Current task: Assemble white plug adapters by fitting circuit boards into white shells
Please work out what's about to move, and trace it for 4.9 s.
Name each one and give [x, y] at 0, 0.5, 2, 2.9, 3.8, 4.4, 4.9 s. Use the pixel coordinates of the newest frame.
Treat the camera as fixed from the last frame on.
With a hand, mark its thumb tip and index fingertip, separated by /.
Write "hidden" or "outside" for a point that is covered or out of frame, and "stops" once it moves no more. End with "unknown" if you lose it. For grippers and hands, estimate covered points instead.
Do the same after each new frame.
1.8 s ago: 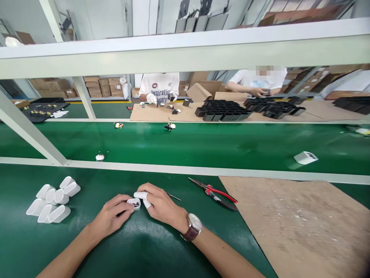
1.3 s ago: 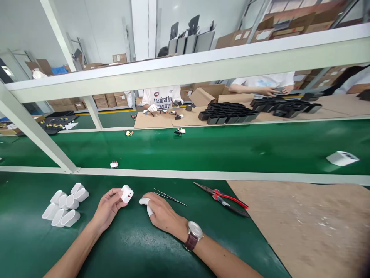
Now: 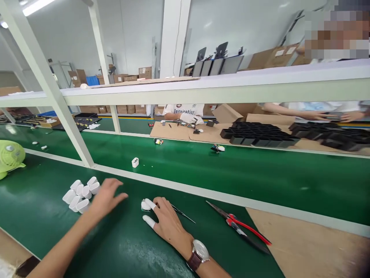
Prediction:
white adapter shell: [95, 188] [123, 196] [136, 207] [141, 212] stops
circuit board with white plug cap: [145, 205] [136, 208] [128, 191] [124, 189] hidden hidden hidden
metal tweezers: [183, 214] [183, 214] [183, 214] [183, 214] [167, 204] [148, 205] [148, 204]
left hand: [124, 196]/[123, 187] [125, 194]/[124, 198] [139, 214]/[141, 194] [140, 221]/[143, 201] [140, 217]/[146, 214] [142, 216]/[139, 198] [144, 218]/[139, 197]
right hand: [147, 215]/[147, 204] [147, 216]/[143, 209] [151, 216]/[145, 214] [144, 218]/[141, 214] [176, 214]/[171, 208] [162, 215]/[155, 216] [165, 217]/[157, 221]

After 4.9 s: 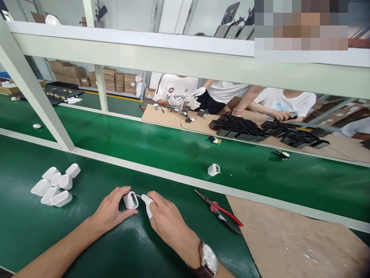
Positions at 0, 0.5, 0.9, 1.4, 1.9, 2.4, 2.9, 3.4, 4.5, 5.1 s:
white adapter shell: [131, 201] [132, 201] [133, 203] [134, 205] [134, 205] [129, 206] [132, 200] [134, 162] [209, 169] [209, 169]
circuit board with white plug cap: [24, 130] [24, 130] [24, 130] [24, 130] [24, 130] [24, 130] [24, 130] [24, 130] [24, 130] [138, 153]
circuit board with white plug cap: [37, 126] [37, 126] [37, 126] [37, 126] [37, 126] [37, 126] [37, 126] [37, 126] hidden [130, 144]
metal tweezers: [140, 196] [140, 196] [141, 198] [142, 201] [142, 200] [149, 189] [165, 192] [181, 194] stops
left hand: [134, 209]/[130, 189] [135, 211]/[130, 190] [136, 215]/[132, 191] [135, 217]/[134, 191] [133, 217]/[134, 191] [128, 212]/[135, 196] [129, 208]/[133, 209] [132, 165]/[133, 165] unknown
right hand: [158, 209]/[149, 214] [158, 208]/[150, 213] [156, 208]/[149, 214] [154, 210]/[150, 215] [157, 209]/[151, 212] [159, 196]/[153, 197] [148, 196]/[145, 197] [129, 221]/[128, 214] [131, 219]/[130, 218] [132, 217]/[133, 215]

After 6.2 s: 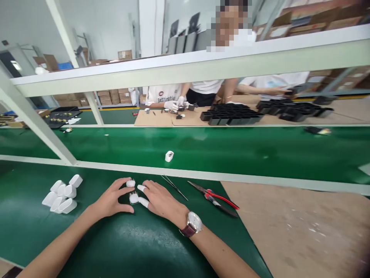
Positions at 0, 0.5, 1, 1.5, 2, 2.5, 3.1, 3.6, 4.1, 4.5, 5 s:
white adapter shell: [76, 181] [79, 178] [123, 198] [123, 197] [122, 199] [123, 200] [127, 203] [132, 203] stops
circuit board with white plug cap: [134, 198] [133, 196] [135, 192] [122, 186] [112, 193] [117, 196] [118, 196] [116, 196] hidden hidden hidden
left hand: [131, 206]/[133, 188] [83, 175]/[81, 173] [132, 204]/[132, 189] [125, 207]/[128, 185] [126, 206]/[126, 184] [127, 206]/[128, 185] [128, 209]/[129, 189] [129, 210]/[129, 189] [129, 210]/[130, 191] [129, 210]/[130, 191] [129, 210]/[135, 202]
right hand: [142, 197]/[143, 193] [131, 206]/[137, 200] [141, 202]/[142, 198] [141, 195]/[137, 186] [138, 205]/[128, 198] [139, 207]/[132, 207] [139, 207]/[136, 213] [131, 205]/[126, 199] [133, 208]/[128, 203] [132, 208]/[128, 202] [150, 197]/[150, 193]

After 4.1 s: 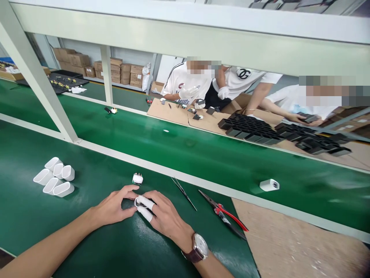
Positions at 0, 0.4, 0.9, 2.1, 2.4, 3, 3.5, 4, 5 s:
white adapter shell: [139, 202] [140, 202] [143, 203] [139, 204] [139, 204] [140, 204] [141, 204] [144, 201] [145, 148]
metal tweezers: [184, 194] [184, 194] [184, 194] [147, 208] [147, 208] [146, 207] [147, 203] [163, 186] [176, 196]
left hand: [134, 207]/[139, 186] [134, 207]/[139, 188] [136, 207]/[145, 201] [138, 212]/[143, 197] [138, 212]/[144, 197] [138, 213]/[144, 197] [137, 211]/[143, 195] [136, 206]/[143, 196] [133, 146]/[129, 146]
right hand: [141, 208]/[137, 201] [141, 207]/[137, 200] [160, 198]/[160, 194] [161, 215]/[158, 221] [163, 216]/[158, 220] [162, 216]/[158, 221] [158, 208]/[156, 214] [171, 190]/[168, 191] [153, 193]/[147, 191]

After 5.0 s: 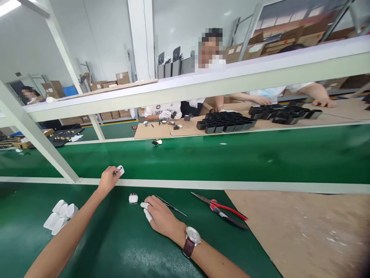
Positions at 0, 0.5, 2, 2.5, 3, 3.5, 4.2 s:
white adapter shell: hidden hidden [121, 209] [121, 213] [123, 215] [125, 216] [127, 218]
circuit board with white plug cap: [134, 198] [134, 198] [129, 209] [128, 213] [130, 215] [129, 215] [131, 220]
left hand: [123, 172]/[120, 174] [89, 175]/[87, 171] [125, 217]/[122, 196] [126, 219]/[123, 198] [129, 222]/[126, 200] [129, 225]/[127, 202] [125, 225]/[130, 221]
right hand: [149, 211]/[143, 211] [148, 210]/[140, 208] [134, 212]/[127, 203] [135, 217]/[125, 203] [139, 219]/[128, 212] [135, 219]/[128, 216] [134, 221]/[128, 217]

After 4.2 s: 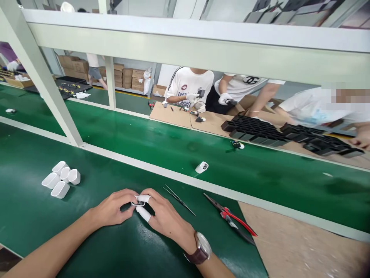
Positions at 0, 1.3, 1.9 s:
white adapter shell: [138, 202] [135, 164] [135, 145]
left hand: [132, 206]/[139, 204] [134, 161]/[130, 161] [100, 160]/[98, 149]
right hand: [144, 205]/[139, 200] [153, 202]/[143, 197] [151, 198]/[142, 198]

